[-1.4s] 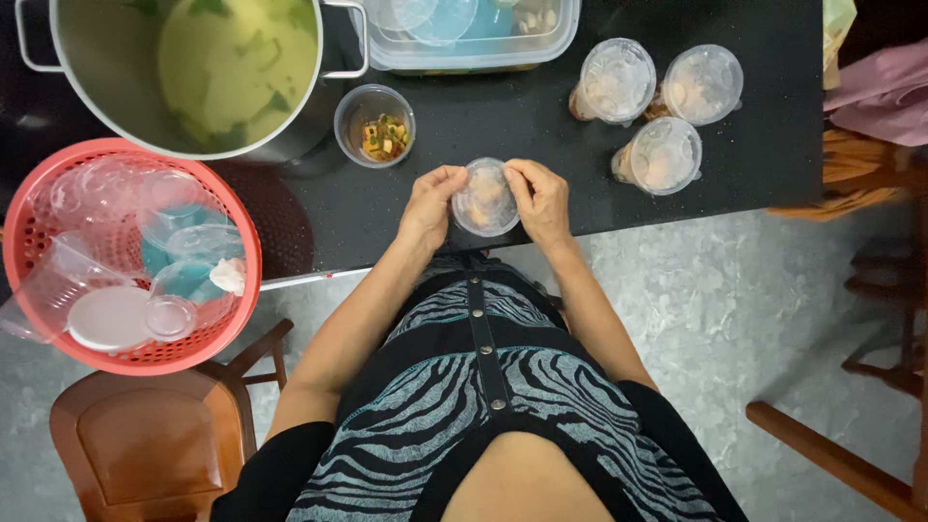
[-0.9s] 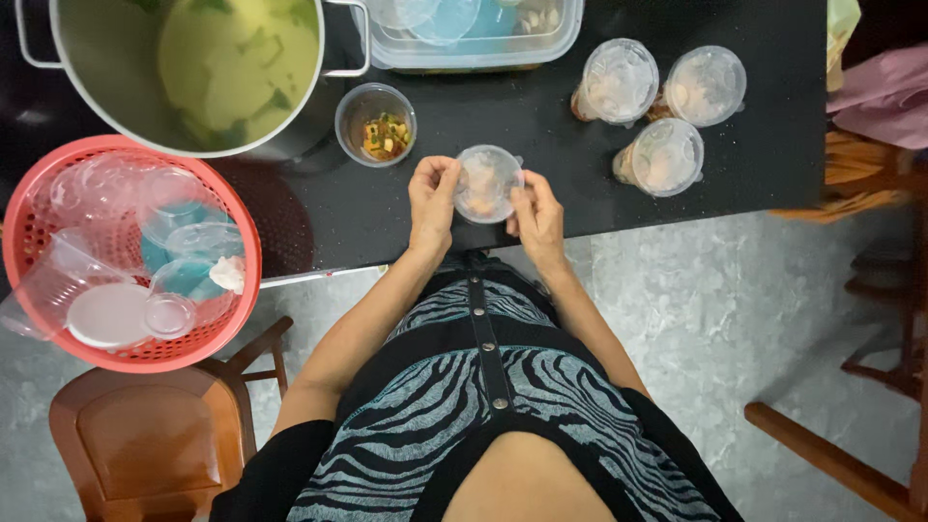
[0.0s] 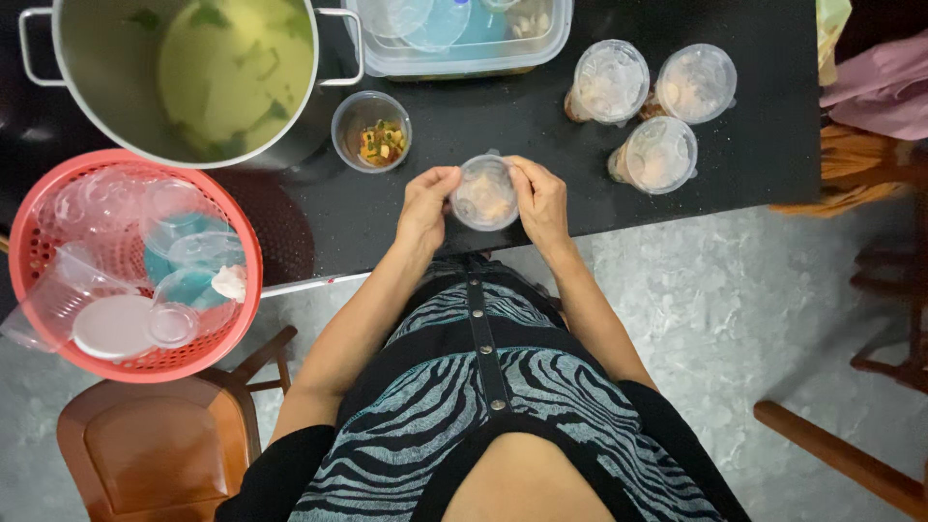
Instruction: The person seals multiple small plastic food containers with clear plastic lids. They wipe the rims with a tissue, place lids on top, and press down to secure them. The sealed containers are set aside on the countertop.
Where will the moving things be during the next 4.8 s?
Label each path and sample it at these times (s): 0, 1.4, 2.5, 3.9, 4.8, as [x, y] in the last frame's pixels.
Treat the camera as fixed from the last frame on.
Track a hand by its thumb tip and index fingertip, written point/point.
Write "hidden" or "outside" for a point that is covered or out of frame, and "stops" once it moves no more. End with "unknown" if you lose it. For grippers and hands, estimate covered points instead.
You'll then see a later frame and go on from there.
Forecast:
lidded clear cup of pale food: [484, 194] [489, 190] [487, 201] [482, 192] [583, 127]
left hand: [456, 171]/[459, 174] [462, 180]/[461, 181] [476, 155]/[478, 167] [446, 156]/[453, 170] [453, 192]/[452, 180]
right hand: [512, 169]/[510, 158] [519, 171]/[514, 159] [513, 169]/[507, 167] [508, 191]/[504, 183] [608, 149]/[609, 143]

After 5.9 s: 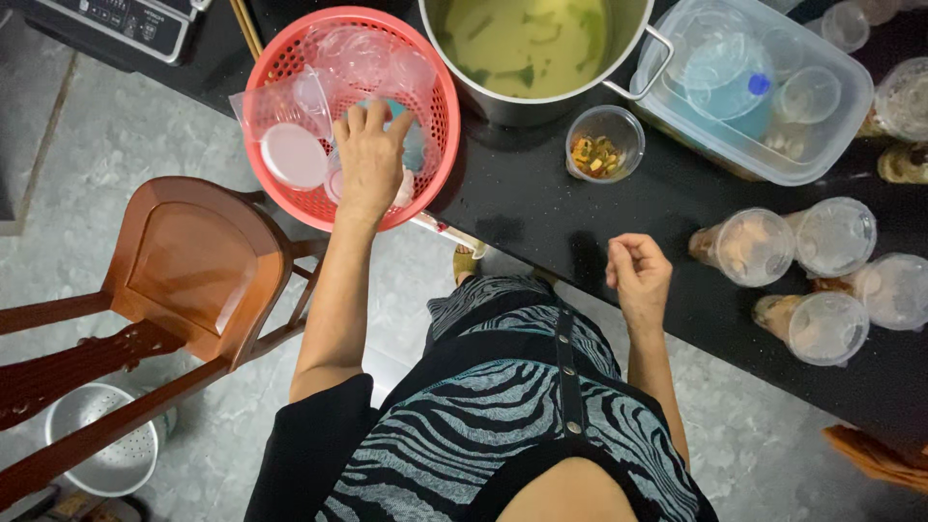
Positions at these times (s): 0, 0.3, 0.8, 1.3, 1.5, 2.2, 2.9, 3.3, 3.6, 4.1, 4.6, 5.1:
clear cup of chopped vegetables: [602, 146] [602, 146] [602, 146] [602, 146] [602, 146] [589, 141] [588, 216] [583, 213] [582, 207] [587, 201] stops
clear round plastic lid: hidden [414, 141] [423, 142] [568, 226] [585, 226] [608, 251] [592, 214] [586, 211] [584, 205] [590, 198] stops
left hand: [389, 142]/[409, 119] [396, 138]/[395, 124] [424, 209]/[428, 193] [533, 266]/[548, 252] [533, 235]/[546, 216] [561, 142]/[567, 134] [556, 188]/[560, 177] [560, 228]/[553, 188] [556, 225]/[542, 210] [551, 208]/[551, 219] [558, 188]/[554, 196] [563, 179]/[558, 184]
right hand: [614, 243]/[611, 245] [607, 250]/[603, 251] [630, 245]/[623, 247] [607, 237]/[620, 200] [614, 237]/[628, 208] [648, 256]/[655, 238] [620, 218]/[630, 201] [611, 211]/[623, 196] [611, 222]/[621, 206] [609, 221]/[615, 219] [609, 217]/[618, 216] [616, 214]/[624, 211]

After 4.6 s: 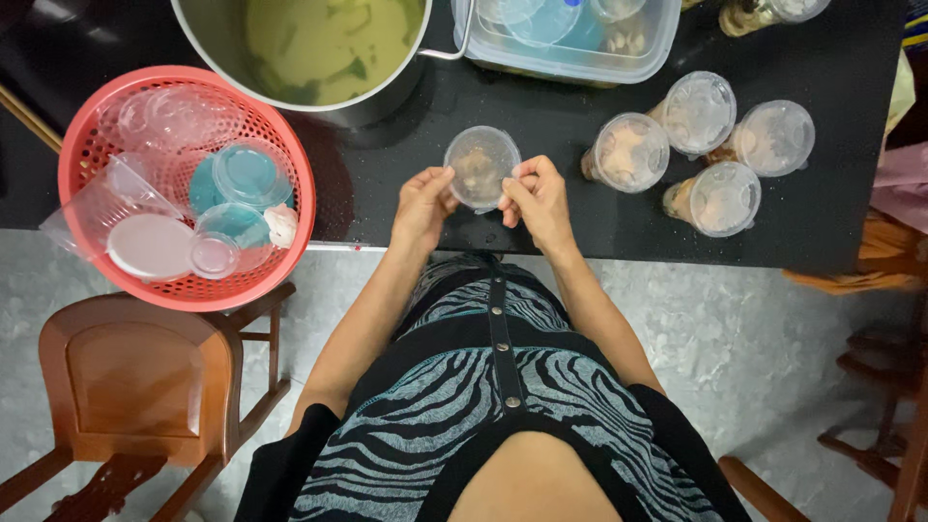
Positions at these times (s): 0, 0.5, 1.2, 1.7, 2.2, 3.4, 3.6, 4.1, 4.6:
clear cup of chopped vegetables: [481, 170] [484, 168] [488, 177] [494, 188] [493, 188] [494, 191] [492, 193] [496, 197] [500, 200]
clear round plastic lid: [483, 165] [486, 166] [488, 175] [494, 187] [494, 187] [495, 190] [493, 192] [496, 196] [501, 198]
left hand: [449, 170]/[449, 179] [450, 160]/[448, 167] [455, 161]/[455, 162] [467, 172]/[464, 172] [468, 162]/[467, 165] [492, 151]/[491, 155] [487, 152]/[487, 156] [486, 150]/[488, 156] [477, 145]/[490, 157]
right hand: [506, 181]/[515, 176] [510, 175]/[518, 169] [516, 163]/[513, 156] [509, 151]/[507, 152] [509, 149]/[505, 150] [520, 149]/[520, 159] [516, 150]/[513, 160] stops

